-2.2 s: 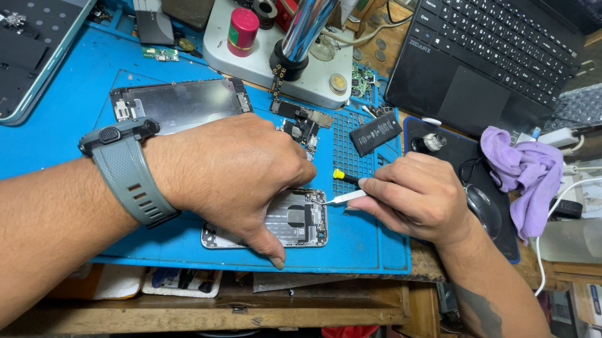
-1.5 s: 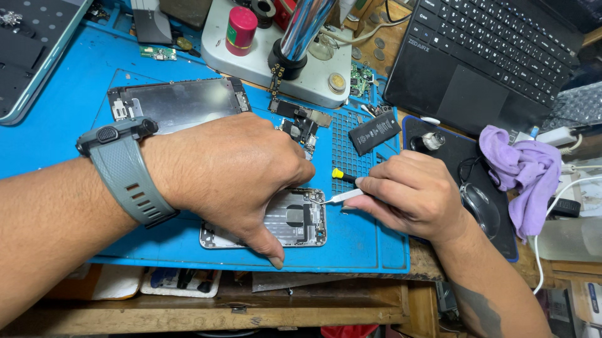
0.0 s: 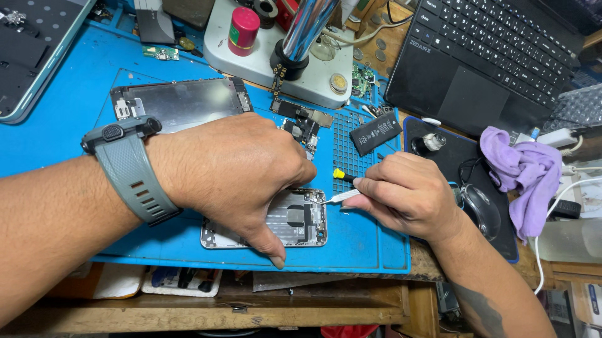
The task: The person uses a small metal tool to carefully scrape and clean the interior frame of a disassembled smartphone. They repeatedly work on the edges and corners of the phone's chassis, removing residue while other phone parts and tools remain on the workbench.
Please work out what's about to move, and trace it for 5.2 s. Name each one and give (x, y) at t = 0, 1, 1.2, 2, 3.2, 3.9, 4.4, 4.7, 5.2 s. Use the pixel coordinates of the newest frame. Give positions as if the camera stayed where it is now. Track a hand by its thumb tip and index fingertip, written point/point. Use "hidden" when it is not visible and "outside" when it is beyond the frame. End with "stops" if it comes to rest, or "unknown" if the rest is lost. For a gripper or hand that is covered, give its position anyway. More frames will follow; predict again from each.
silver phone chassis: (269, 219) (271, 215) (269, 216) (269, 217) (271, 217) (279, 213) (301, 209) (299, 204) (296, 205)
metal tweezers: (350, 193) (345, 192) (345, 192) (345, 192) (347, 192) (342, 186) stops
left hand: (272, 258)/(283, 189) (272, 255)/(276, 186) (274, 254)/(280, 186) (271, 253)/(286, 187) (274, 254)/(281, 185) (286, 248)/(277, 183) (291, 254)/(274, 221) (290, 244)/(272, 227) (284, 244)/(268, 225)
right hand: (345, 205)/(358, 188) (342, 203)/(357, 189) (343, 203)/(356, 188) (341, 203)/(355, 190) (339, 202)/(357, 188) (336, 197)/(356, 184) (337, 195)/(354, 183) (332, 195)/(350, 183) (332, 195)/(350, 183)

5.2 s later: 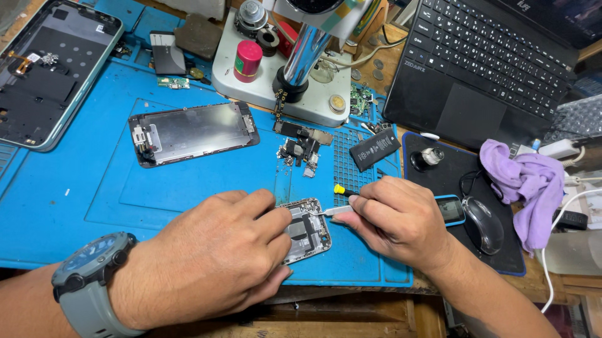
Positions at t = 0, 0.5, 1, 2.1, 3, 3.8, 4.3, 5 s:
silver phone chassis: (296, 233) (285, 248) (286, 247) (277, 245) stops
metal tweezers: (342, 209) (340, 206) (340, 207) (338, 209) (336, 208) (331, 209) (329, 209) (326, 208)
left hand: (282, 275)/(266, 255) (285, 283)/(281, 235) (282, 282)/(288, 228) (280, 280)/(277, 212) (283, 280)/(266, 226) stops
right hand: (336, 219)/(356, 207) (338, 216)/(354, 201) (336, 219)/(352, 203) (336, 220)/(350, 203) (334, 218)/(350, 202) (335, 215)/(335, 199) (332, 216)/(332, 200) (329, 217)/(329, 202)

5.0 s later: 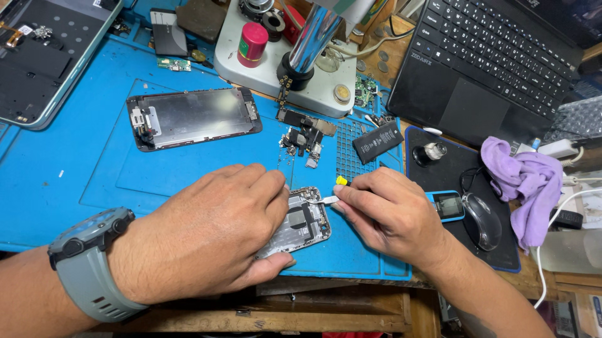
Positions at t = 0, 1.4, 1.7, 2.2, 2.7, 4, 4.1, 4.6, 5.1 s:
silver phone chassis: (279, 235) (283, 238) (284, 237) (284, 237) (286, 237) (287, 241) stops
left hand: (285, 266)/(270, 213) (286, 263)/(289, 211) (286, 265)/(295, 205) (286, 264)/(298, 204) (288, 265)/(292, 207) (285, 287)/(279, 221) (284, 290)/(285, 218) (279, 284)/(289, 212) (279, 284)/(288, 216)
right hand: (335, 208)/(337, 192) (337, 207)/(340, 193) (339, 206)/(342, 191) (343, 197)/(351, 185) (340, 205)/(351, 192) (336, 204)/(347, 189) (336, 203)/(347, 189) (333, 204)/(341, 191) (337, 201)/(345, 189)

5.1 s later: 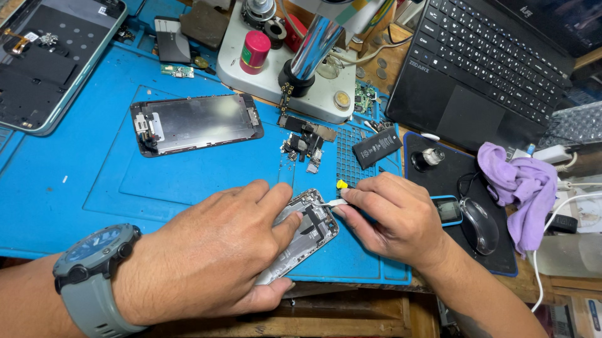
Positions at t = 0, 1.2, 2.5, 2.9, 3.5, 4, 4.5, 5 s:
metal tweezers: (340, 202) (335, 201) (334, 207) (331, 206) stops
left hand: (279, 292)/(288, 223) (276, 290)/(287, 222) (269, 291)/(268, 234) (271, 289)/(267, 238) (268, 292)/(264, 243) stops
right hand: (337, 208)/(345, 195) (333, 209)/(340, 197) (332, 214)/(339, 199) (331, 215)/(337, 202) (327, 218)/(335, 204) (329, 220)/(337, 205) stops

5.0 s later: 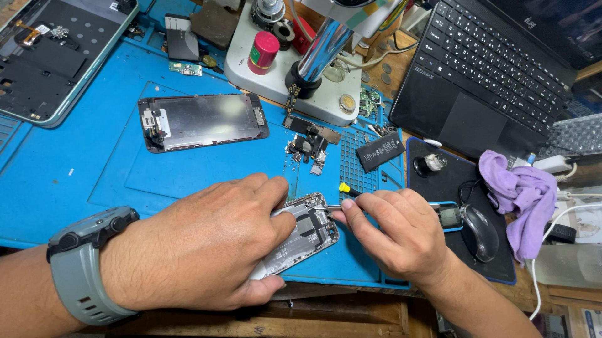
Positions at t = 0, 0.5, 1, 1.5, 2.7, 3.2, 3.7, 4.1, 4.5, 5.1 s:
left hand: (272, 289)/(272, 237) (273, 282)/(290, 207) (273, 286)/(292, 208) (273, 286)/(291, 208) (271, 284)/(292, 208) (271, 287)/(280, 221) stops

